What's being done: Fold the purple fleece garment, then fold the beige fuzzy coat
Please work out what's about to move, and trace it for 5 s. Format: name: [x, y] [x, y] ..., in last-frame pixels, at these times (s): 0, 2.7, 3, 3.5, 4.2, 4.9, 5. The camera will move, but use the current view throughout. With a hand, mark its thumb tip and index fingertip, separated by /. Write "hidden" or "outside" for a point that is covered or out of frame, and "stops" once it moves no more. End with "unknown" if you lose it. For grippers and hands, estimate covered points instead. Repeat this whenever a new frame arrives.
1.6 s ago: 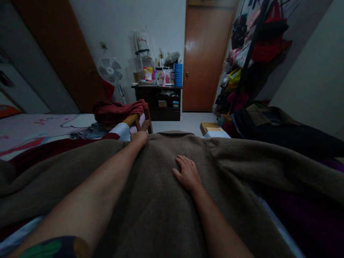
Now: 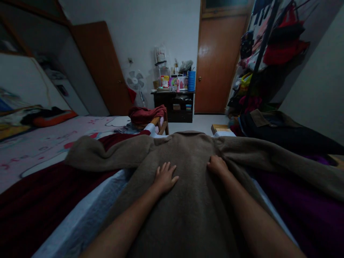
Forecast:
left hand: [177, 177]/[175, 167] [149, 154]/[146, 153] [152, 160]/[153, 155] [152, 159]/[152, 159] [168, 171]/[166, 162] [189, 191]/[185, 177] [193, 203]/[189, 184]
right hand: [208, 163]/[210, 160] [239, 158]/[237, 157] [238, 158]/[235, 158] [239, 163]/[235, 162] [214, 169]/[213, 158] [226, 175]/[231, 163] [226, 178]/[231, 166]

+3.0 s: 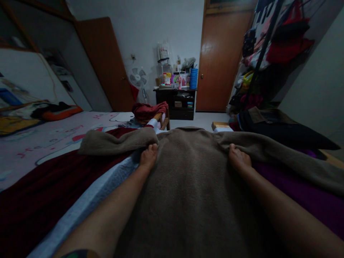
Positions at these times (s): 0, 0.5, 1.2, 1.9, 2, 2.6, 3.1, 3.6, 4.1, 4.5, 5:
left hand: [155, 151]/[156, 146] [155, 150]/[155, 150] [170, 161]/[167, 154] [188, 179]/[185, 167] [191, 188]/[188, 173] [181, 232]/[186, 210] [151, 191]/[146, 179] [144, 184]/[143, 175] [144, 174]/[142, 168] [149, 172]/[151, 165] [140, 179]/[146, 174]
right hand: [233, 150]/[231, 151] [235, 155]/[231, 155] [211, 160]/[211, 151] [222, 166]/[228, 156] [223, 169]/[228, 158] [196, 190]/[196, 178] [199, 201]/[197, 187] [187, 213]/[188, 195] stops

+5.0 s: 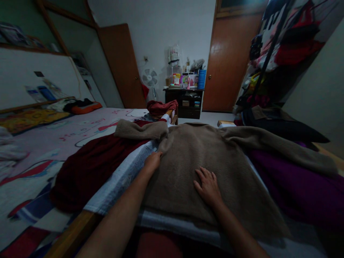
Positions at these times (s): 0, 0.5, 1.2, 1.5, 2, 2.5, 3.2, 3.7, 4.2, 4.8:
left hand: [159, 156]/[163, 155] [175, 164]/[177, 160] [200, 190]/[200, 176] [202, 196]/[202, 180] [205, 225]/[208, 196] [203, 207]/[208, 204] [210, 204]/[212, 201] unknown

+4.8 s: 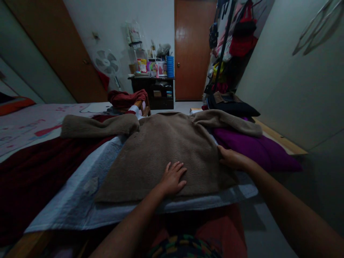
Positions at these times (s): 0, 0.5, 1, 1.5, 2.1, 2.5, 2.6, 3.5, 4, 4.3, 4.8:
left hand: [185, 183]/[187, 170] [181, 188]/[185, 183] [179, 177]/[181, 177] [181, 188]/[187, 185] [180, 198]/[186, 188] [166, 200]/[180, 181] [165, 198]/[178, 181] [178, 201]/[176, 195] [174, 198]/[174, 197] [171, 199]/[175, 195] [170, 203]/[174, 192]
right hand: [222, 161]/[216, 147] [224, 185]/[215, 158] [228, 174]/[223, 172] [232, 176]/[226, 175] [209, 151]/[214, 148] [214, 147]/[214, 145] [209, 150]/[208, 147] [175, 175]/[175, 176] [177, 182]/[172, 180] [181, 193]/[173, 191] [182, 190]/[176, 194]

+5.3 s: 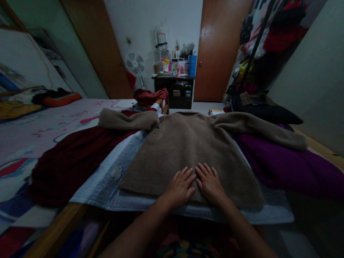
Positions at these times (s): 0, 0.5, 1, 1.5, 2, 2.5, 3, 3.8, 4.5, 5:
left hand: [195, 189]/[197, 175] [179, 165]/[179, 156] [172, 162]/[168, 151] [184, 145]/[183, 140] [193, 134]/[189, 128] [190, 130]/[189, 126] [189, 130]/[188, 127] [189, 131]/[189, 127] [190, 131]/[189, 126] [187, 130]/[188, 127]
right hand: [197, 179]/[194, 168] [198, 164]/[197, 158] [189, 145]/[191, 140] [193, 143]/[195, 138] [194, 143]/[197, 138] [194, 143]/[197, 138] [191, 127]/[191, 123] [196, 118]/[200, 117] [196, 120]/[199, 118] [191, 128]/[191, 124]

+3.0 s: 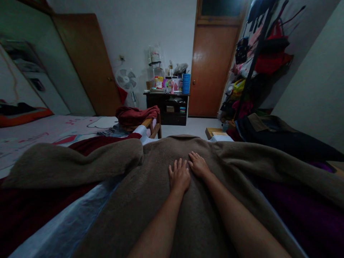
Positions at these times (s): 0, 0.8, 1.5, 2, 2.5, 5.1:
left hand: [187, 169]/[186, 161] [187, 170]/[186, 161] [188, 169]/[187, 161] [184, 168]/[185, 161] [186, 165]/[184, 157] [164, 138]/[162, 136]
right hand: [189, 162]/[189, 154] [195, 146]/[200, 143] [196, 148]/[199, 145] [189, 162]/[189, 155] [190, 162]/[185, 157] [187, 162]/[185, 157]

